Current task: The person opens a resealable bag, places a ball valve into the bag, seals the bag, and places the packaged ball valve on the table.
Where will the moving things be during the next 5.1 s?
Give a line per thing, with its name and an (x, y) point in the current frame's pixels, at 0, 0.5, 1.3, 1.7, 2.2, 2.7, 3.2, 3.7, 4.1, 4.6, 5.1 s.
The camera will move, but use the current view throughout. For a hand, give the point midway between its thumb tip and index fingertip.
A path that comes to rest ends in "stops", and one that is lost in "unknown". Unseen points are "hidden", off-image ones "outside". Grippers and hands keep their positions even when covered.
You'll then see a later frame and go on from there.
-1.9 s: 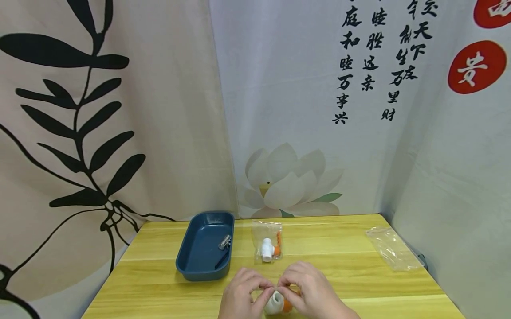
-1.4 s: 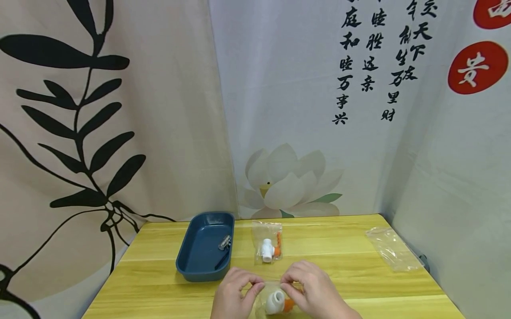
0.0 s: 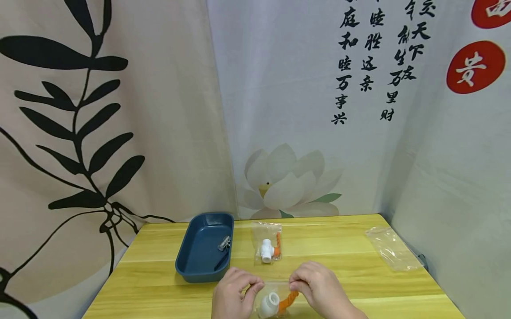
bagged white ball valve with orange handle: (274, 301) (273, 303) (275, 303) (282, 302) (287, 304) (279, 306) (276, 301) (299, 276) (313, 240) (304, 234) (302, 242)
left hand: (259, 284) (257, 284) (256, 284) (256, 285) (265, 289) (271, 288) (256, 283) (243, 291) (246, 301) (249, 310) (250, 315)
right hand: (284, 286) (286, 286) (287, 286) (288, 279) (288, 284) (280, 306) (278, 297) (304, 270) (316, 237) (308, 233) (305, 238)

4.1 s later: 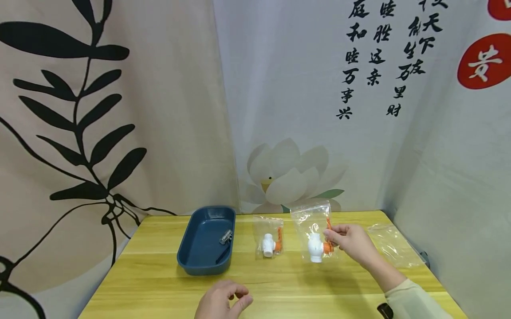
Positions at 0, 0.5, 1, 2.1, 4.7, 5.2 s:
bagged white ball valve with orange handle: (315, 237) (306, 229) (304, 238) stops
clear resealable bag: (395, 245) (395, 245) (395, 245) (395, 245) hidden (365, 246)
left hand: (248, 295) (250, 304) (251, 308) (254, 310) unknown
right hand: (319, 233) (310, 228) (307, 234) (307, 237) unknown

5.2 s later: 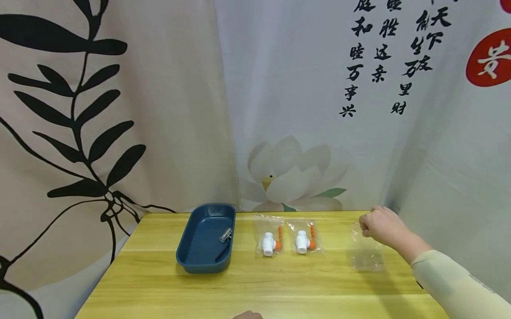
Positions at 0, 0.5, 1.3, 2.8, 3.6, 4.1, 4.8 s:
clear resealable bag: (367, 248) (316, 257) (284, 301) (281, 293) (279, 300) stops
right hand: (359, 233) (322, 246) (283, 292) (286, 316) (296, 310) (299, 307) (290, 303)

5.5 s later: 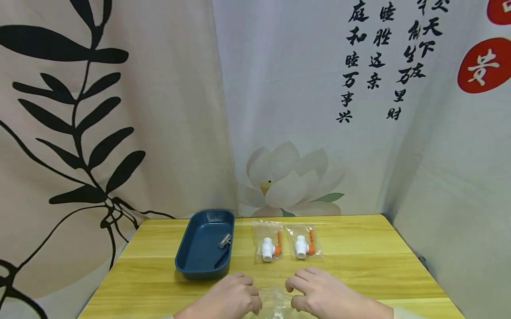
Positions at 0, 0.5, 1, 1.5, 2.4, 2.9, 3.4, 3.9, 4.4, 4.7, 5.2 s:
clear resealable bag: (275, 303) (276, 302) (277, 303) (278, 296) (282, 283) (282, 285) (282, 285) (281, 284) (280, 283) (280, 283) (279, 287)
metal ball valve with dark handle: (224, 242) (224, 242) (224, 242) (224, 242) (225, 241) (224, 240) (220, 241) (220, 237) (260, 241) (277, 257) (280, 269)
left hand: (257, 316) (260, 310) (260, 311) (247, 262) (213, 259) (210, 251) (208, 239) (209, 231) (239, 239) (258, 253) (271, 267)
right hand: (288, 311) (289, 316) (291, 305) (291, 301) (293, 288) (294, 288) (293, 288) stops

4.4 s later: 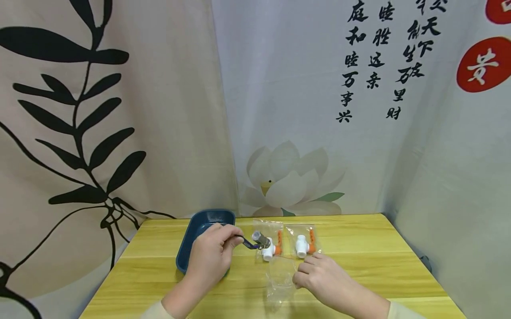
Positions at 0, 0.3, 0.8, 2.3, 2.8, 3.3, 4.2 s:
clear resealable bag: (280, 282) (281, 282) (279, 286) (275, 291) (274, 294) (274, 291) (272, 298)
metal ball valve with dark handle: (260, 240) (277, 256) (280, 268) (270, 294) (270, 305) (273, 311) (271, 312)
left hand: (239, 238) (258, 253) (271, 266) (268, 286) (267, 294) (272, 298) (250, 292)
right hand: (291, 286) (290, 286) (289, 287) (278, 289) (278, 289) (278, 283) (282, 294)

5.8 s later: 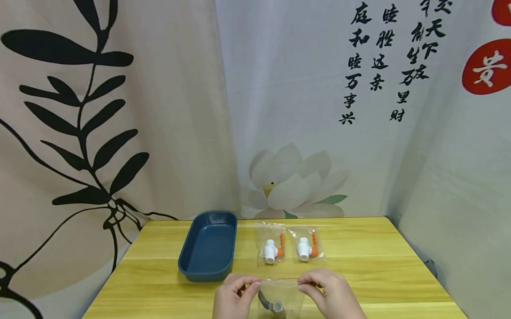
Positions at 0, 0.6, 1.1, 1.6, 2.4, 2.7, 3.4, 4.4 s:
left hand: (257, 280) (255, 281) (255, 282) (257, 284) (260, 287) (261, 288) (261, 290) (265, 293)
right hand: (293, 286) (293, 287) (295, 284) (293, 289) (293, 292) (292, 292) (288, 294) (288, 296)

